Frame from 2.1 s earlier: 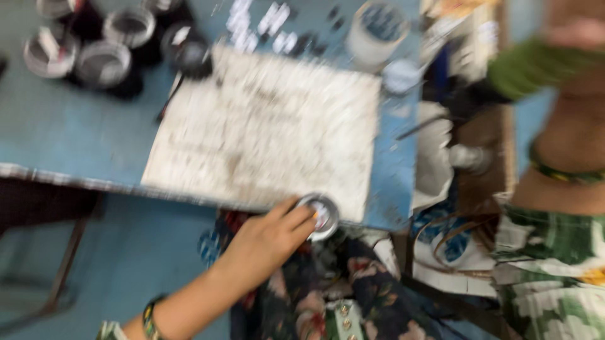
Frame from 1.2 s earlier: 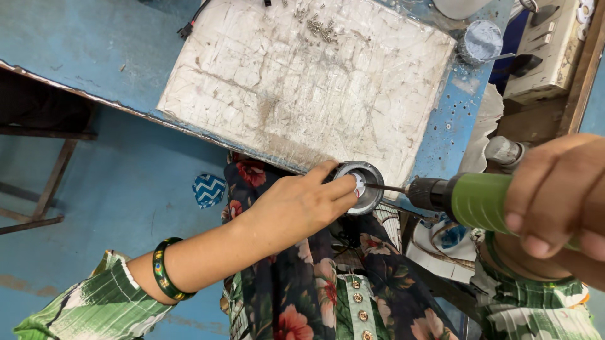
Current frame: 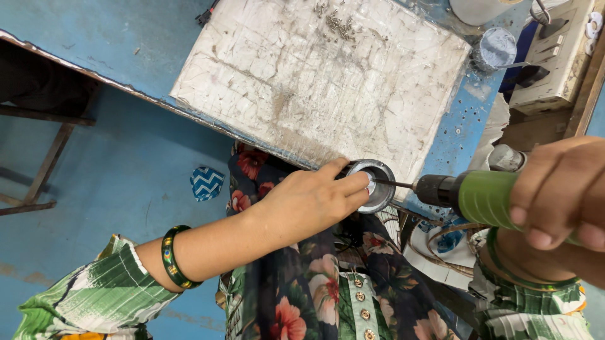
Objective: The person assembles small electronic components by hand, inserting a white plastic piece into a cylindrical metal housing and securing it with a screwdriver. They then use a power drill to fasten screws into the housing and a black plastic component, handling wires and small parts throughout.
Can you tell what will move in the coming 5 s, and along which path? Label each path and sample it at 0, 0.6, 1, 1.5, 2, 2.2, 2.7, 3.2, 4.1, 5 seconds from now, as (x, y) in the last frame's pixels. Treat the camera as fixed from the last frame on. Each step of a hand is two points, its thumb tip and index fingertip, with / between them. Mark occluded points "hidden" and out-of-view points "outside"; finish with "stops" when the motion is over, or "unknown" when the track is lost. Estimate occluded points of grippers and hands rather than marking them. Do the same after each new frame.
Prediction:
black finned cylindrical metal housing with wire: (369, 186) (369, 186) (370, 186) (366, 183) (360, 182) (358, 183) (378, 148) (381, 149) (381, 149) (385, 147)
green electric screwdriver: (482, 196) (474, 196) (468, 195) (576, 197) (577, 187) (578, 184) (561, 181) outside (554, 127) (564, 141)
left hand: (345, 203)/(354, 194) (345, 203)/(352, 195) (346, 203)/(356, 195) (339, 200)/(356, 189) (331, 194)/(355, 181) (331, 191)/(356, 177) (354, 176)/(372, 150) (355, 80)/(353, 54) (369, 124)/(374, 115) (404, 180)/(390, 111)
right hand: (552, 232)/(589, 238) (522, 231)/(580, 234) (533, 233)/(567, 241) (571, 261)/(585, 263) unknown

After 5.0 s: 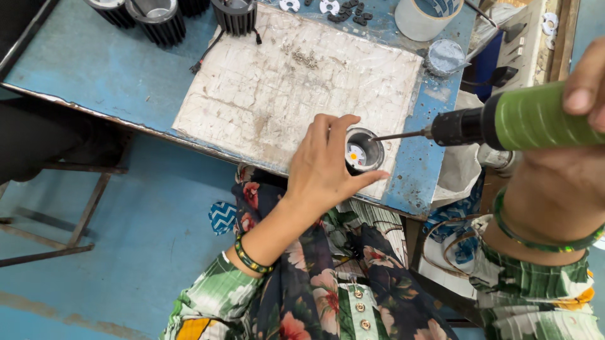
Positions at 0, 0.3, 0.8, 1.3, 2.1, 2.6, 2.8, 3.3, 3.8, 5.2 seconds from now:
black finned cylindrical metal housing with wire: (362, 151) (359, 166) (362, 158) (351, 160) (354, 167) (357, 166) (357, 160) (350, 160) (350, 160) (355, 159)
green electric screwdriver: (515, 119) (530, 163) (523, 177) (520, 187) (472, 162) (467, 163) (505, 158) (518, 153) (518, 156) (484, 148)
left hand: (381, 177)/(355, 117) (346, 188)/(365, 140) (361, 182)/(362, 162) (335, 175)/(350, 157) (334, 183)/(351, 168) (338, 183)/(349, 168) (347, 182)/(352, 154) (360, 183)/(351, 144) (352, 181)/(342, 144) (347, 168)/(350, 158)
right hand: outside outside/(604, 183) outside/(596, 214) (578, 217)/(577, 224) (582, 177)/(560, 196) (558, 182)/(558, 188) (582, 167)/(582, 173) (578, 151)/(576, 151) (570, 161)/(568, 166) (579, 155)/(563, 168)

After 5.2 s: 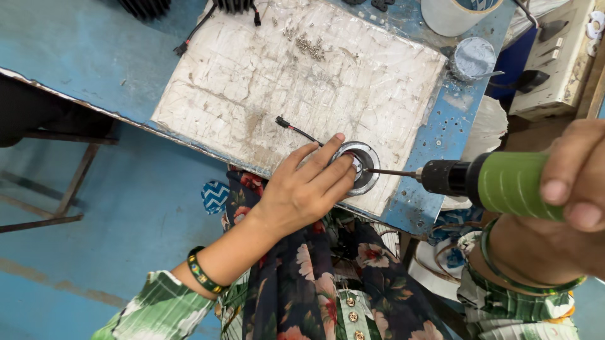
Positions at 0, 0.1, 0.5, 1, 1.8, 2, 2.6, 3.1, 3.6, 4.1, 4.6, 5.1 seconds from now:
black finned cylindrical metal housing with wire: (354, 168) (355, 168) (357, 170) (361, 170) (364, 166) (359, 166) (360, 180) (365, 194) (368, 195) stops
green electric screwdriver: (498, 182) (491, 178) (468, 164) (441, 158) (427, 169) (469, 183) (498, 235) (501, 252) (487, 240) (521, 260) (495, 237) (431, 199)
left hand: (344, 180)/(348, 169) (342, 182)/(347, 172) (344, 192)/(345, 181) (349, 195)/(347, 183) (356, 186)/(355, 174) (343, 189)/(362, 164) (364, 210)/(348, 140) (371, 206)/(357, 162) (373, 212)/(359, 163) (375, 214)/(363, 162) stops
right hand: outside/(586, 220) outside/(583, 219) (591, 229)/(587, 224) (590, 212)/(571, 215) (560, 193)/(560, 191) (602, 186)/(585, 181) outside/(597, 293) outside outside outside outside outside/(590, 294)

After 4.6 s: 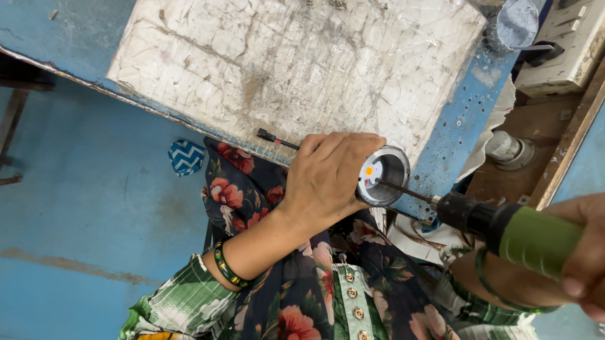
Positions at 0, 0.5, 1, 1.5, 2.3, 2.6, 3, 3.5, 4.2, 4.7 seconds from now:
black finned cylindrical metal housing with wire: (381, 176) (380, 174) (369, 173) (339, 127) (339, 150) (333, 152) (331, 151) (338, 165) (349, 165) (338, 162)
green electric screwdriver: (525, 237) (514, 225) outside hidden hidden hidden hidden hidden hidden hidden
left hand: (381, 199)/(380, 140) (381, 195)/(377, 136) (366, 191)/(384, 138) (313, 99)/(368, 136) (342, 181)/(338, 162) (351, 145)/(342, 129) (339, 130)/(327, 119) (349, 163)/(342, 145) (348, 179)/(348, 163) (343, 149)/(335, 129)
right hand: outside/(600, 303) outside/(600, 290) outside (487, 238)/(591, 229) (329, 171)/(359, 109) (328, 172)/(367, 107) (330, 178)/(345, 137) (331, 181)/(360, 145) (335, 190)/(365, 165) (334, 189)/(348, 155)

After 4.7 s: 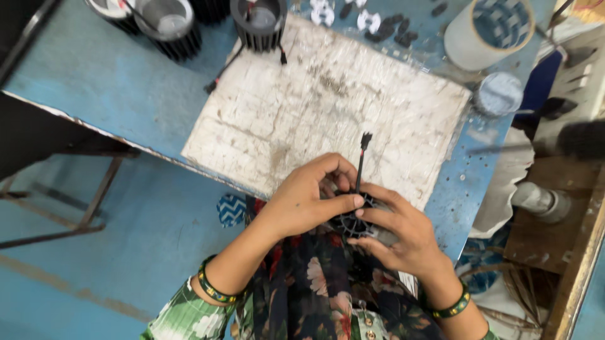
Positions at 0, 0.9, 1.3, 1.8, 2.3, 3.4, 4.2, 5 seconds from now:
black finned cylindrical metal housing with wire: (354, 215) (345, 208) (346, 208) (344, 203) (345, 208) (354, 216) (364, 219) (364, 202)
small black plastic clip: hidden hidden (306, 156) (316, 173) hidden hidden hidden hidden
left hand: (357, 203)/(350, 186) (381, 9)/(382, 10) (313, 151)/(313, 148) (320, 183)/(323, 172) (342, 208)/(347, 200) (355, 223)/(356, 216) (367, 220)/(361, 205) (369, 207)/(366, 194)
right hand: (353, 240)/(362, 209) (341, 236)/(350, 201) (341, 236)/(350, 201) (342, 226)/(352, 187) (341, 227)/(352, 183) (351, 95)/(355, 92) (388, 215)/(383, 208) (460, 229)/(483, 204)

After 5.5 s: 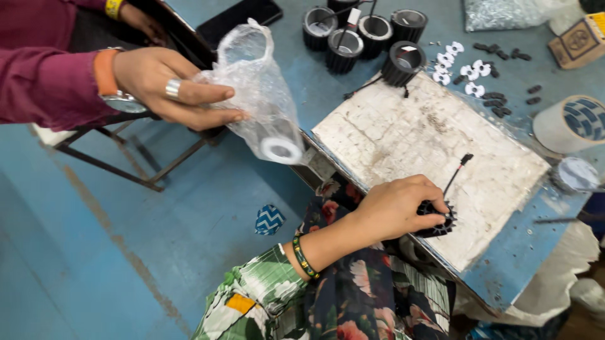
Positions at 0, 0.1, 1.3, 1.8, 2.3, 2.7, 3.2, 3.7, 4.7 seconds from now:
black finned cylindrical metal housing with wire: (435, 218) (434, 218) hidden hidden hidden (400, 205) (413, 209) (415, 209) (418, 211)
green electric screwdriver: (591, 217) (591, 217) (591, 217) (591, 217) (591, 217) outside outside outside outside
clear plastic bag: (257, 94) (257, 94) (529, 240) (544, 261) (544, 261) hidden hidden hidden hidden
white plastic ring: (280, 150) (280, 150) outside hidden hidden hidden hidden hidden hidden
right hand: (477, 245)/(543, 212) (481, 250)/(554, 213) outside unknown

